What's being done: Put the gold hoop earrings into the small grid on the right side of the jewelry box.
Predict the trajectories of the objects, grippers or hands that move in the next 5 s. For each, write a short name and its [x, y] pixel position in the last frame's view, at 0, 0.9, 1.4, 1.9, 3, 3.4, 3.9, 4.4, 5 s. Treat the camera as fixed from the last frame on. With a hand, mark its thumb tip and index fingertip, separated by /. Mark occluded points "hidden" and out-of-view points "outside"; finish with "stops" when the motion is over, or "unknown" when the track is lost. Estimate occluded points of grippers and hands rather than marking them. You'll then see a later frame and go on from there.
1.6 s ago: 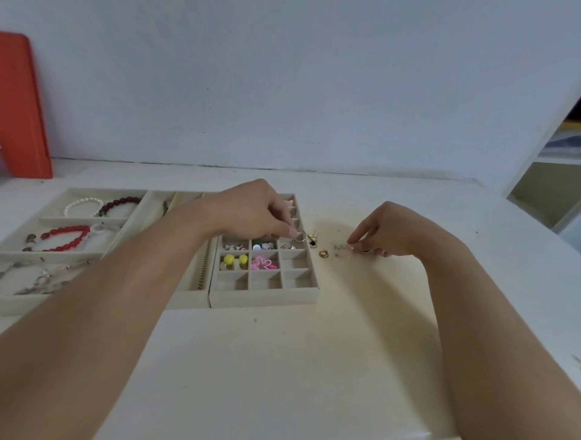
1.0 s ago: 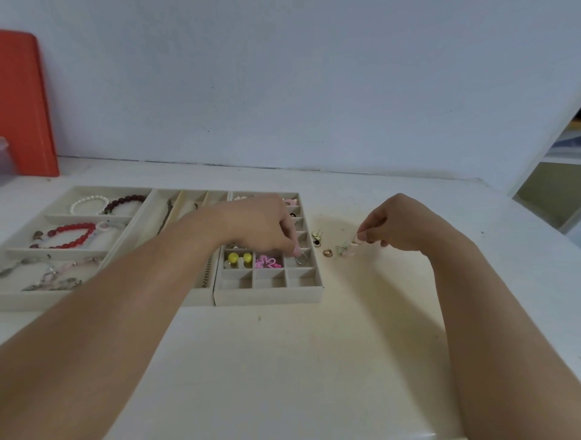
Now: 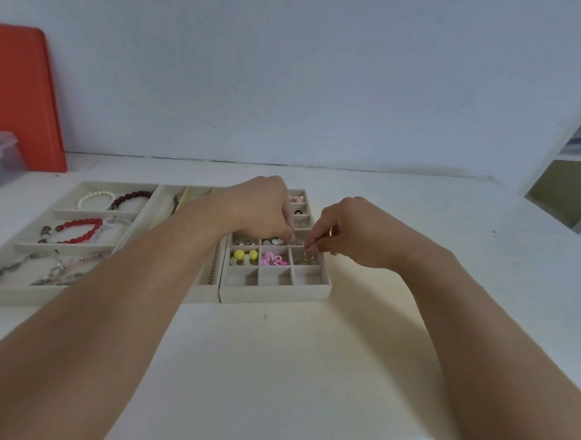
pale pink drop earring: [356, 248] [356, 248] [356, 248] [356, 248] [356, 248] [356, 248] [356, 248] [356, 244] [332, 211]
left hand: [297, 238]/[295, 238] [292, 225]/[287, 225] [293, 221]/[289, 220] [294, 219]/[289, 218] [293, 219]/[288, 215] [294, 220]/[289, 216] [294, 221]/[291, 217] [297, 214]/[293, 212] [314, 207]/[316, 201]
right hand: [309, 250]/[305, 249] [308, 253]/[294, 257] [317, 240]/[301, 239] [308, 249]/[297, 249] [308, 250]/[295, 252] [310, 247]/[294, 253] [333, 214]/[322, 216] [362, 240]/[349, 238] [344, 211]/[352, 205]

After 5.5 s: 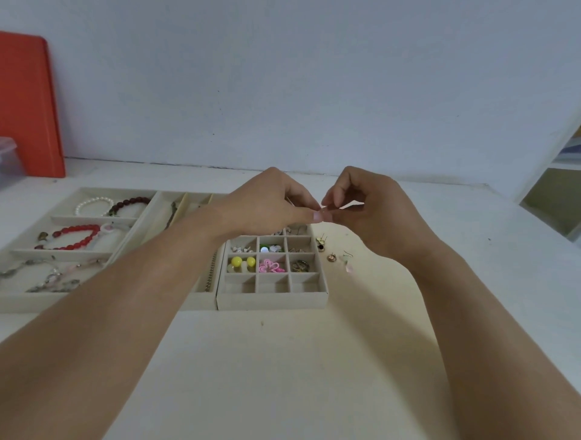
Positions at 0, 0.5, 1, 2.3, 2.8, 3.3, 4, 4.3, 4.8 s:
pale pink drop earring: [323, 211] [316, 199] [297, 187] [229, 201] [228, 197] [229, 197] [229, 197] [233, 197] [257, 239]
pale pink drop earring: [347, 261] [348, 263] [316, 236] [230, 288] stops
left hand: [322, 215]/[323, 214] [316, 208]/[307, 205] [295, 187]/[309, 185] [234, 197]/[241, 190] [232, 196]/[239, 189] [232, 196]/[239, 189] [234, 197]/[239, 190] [238, 200]/[242, 178] [262, 248]/[260, 178]
right hand: [318, 219]/[341, 210] [337, 265]/[359, 272] [320, 229]/[316, 234] [236, 283]/[238, 286] [244, 282]/[239, 284] [244, 278]/[238, 279] [236, 278]/[232, 279] [264, 230]/[261, 232] [264, 239]/[256, 232]

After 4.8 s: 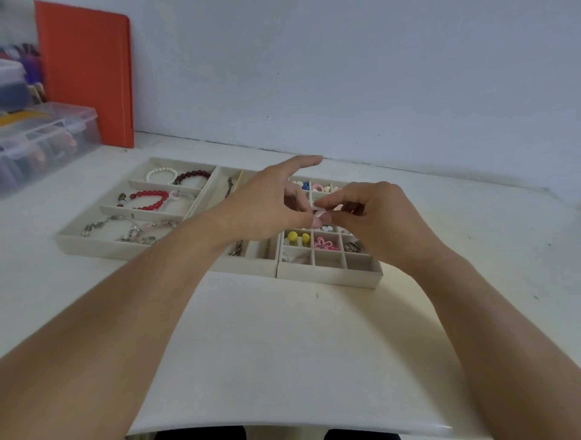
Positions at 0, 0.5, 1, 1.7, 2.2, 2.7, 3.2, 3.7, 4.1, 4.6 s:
pale pink drop earring: [319, 215] [301, 243] [294, 258] stops
left hand: [322, 224]/[325, 157] [307, 164]/[305, 160] [300, 162]/[301, 169] [299, 166]/[299, 176] [299, 170]/[299, 179] [297, 171]/[299, 179] stops
right hand: [323, 217]/[317, 209] [309, 244]/[308, 241] [298, 256]/[298, 257] [301, 252]/[327, 274] [302, 249]/[309, 270] [314, 242]/[310, 249] [292, 244]/[284, 249] [298, 247]/[293, 250] [320, 240]/[298, 258] [316, 244]/[291, 263]

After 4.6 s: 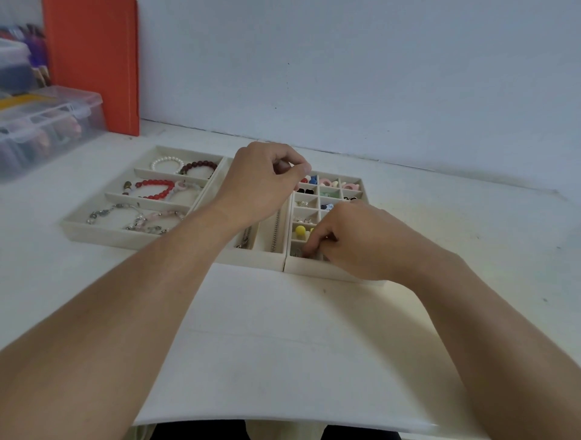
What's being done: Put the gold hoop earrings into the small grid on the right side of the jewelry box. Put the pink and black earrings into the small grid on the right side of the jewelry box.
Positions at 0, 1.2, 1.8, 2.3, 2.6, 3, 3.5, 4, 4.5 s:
black stud earring: hidden [379, 225] [379, 222] [375, 189] [343, 197] [345, 200] [348, 198] [335, 226] [330, 237]
black stud earring: hidden [383, 225] [382, 222] [377, 190] [341, 197] [341, 201] [335, 199] [328, 188] hidden
left hand: [305, 166]/[310, 173] [324, 192]/[327, 186] [322, 197]/[326, 194] [336, 200]/[341, 188] [340, 204]/[342, 194] [341, 207]/[348, 199] [334, 202]/[333, 205] [326, 190]/[322, 194] [325, 189]/[320, 193]
right hand: [326, 239]/[299, 258] [394, 209]/[391, 210] [378, 219]/[377, 220] [379, 184]/[377, 192] [350, 199]/[342, 202] [351, 203]/[343, 204] [355, 204]/[348, 197] [340, 230]/[345, 225] [328, 234]/[336, 232]

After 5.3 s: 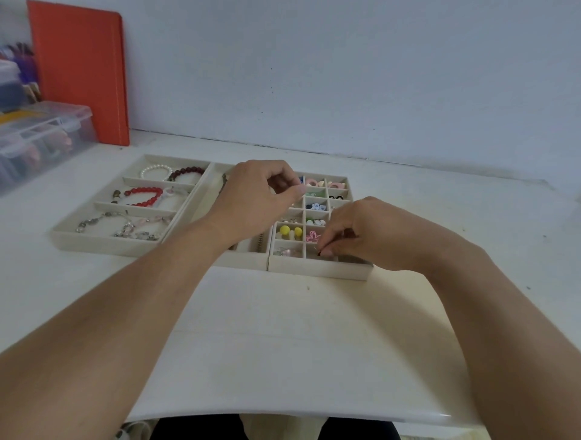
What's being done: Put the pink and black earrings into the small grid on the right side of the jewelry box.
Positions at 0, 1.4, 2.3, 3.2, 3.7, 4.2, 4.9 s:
black stud earring: hidden hidden [312, 194] [322, 213] [323, 240] [321, 257] [319, 258]
left hand: [304, 187]/[299, 192] [306, 187]/[301, 191] [312, 196]/[313, 198] [322, 214]/[323, 211] [319, 203]/[320, 202] [311, 188]/[313, 189] [307, 188]/[308, 189]
right hand: [323, 250]/[316, 252] [319, 250]/[311, 255] [326, 210]/[325, 210] [323, 221]/[327, 216] [327, 239]/[325, 238] [322, 250]/[315, 252] [349, 212]/[346, 215]

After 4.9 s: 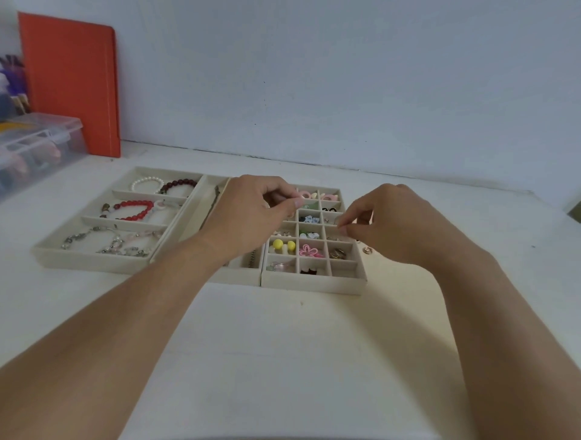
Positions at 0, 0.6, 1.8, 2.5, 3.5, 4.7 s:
small dark and gold earring: hidden [357, 240] [364, 220] [325, 214] [330, 228] [338, 272]
left hand: [300, 201]/[301, 203] [296, 208]/[299, 206] [307, 214]/[309, 213] [320, 224]/[323, 220] [322, 227]/[323, 233] [317, 223]/[317, 226]
right hand: [341, 226]/[339, 229] [363, 255]/[367, 244] [366, 214]/[363, 217] [334, 216]/[330, 212] [331, 230]/[334, 233] [341, 268]/[338, 269]

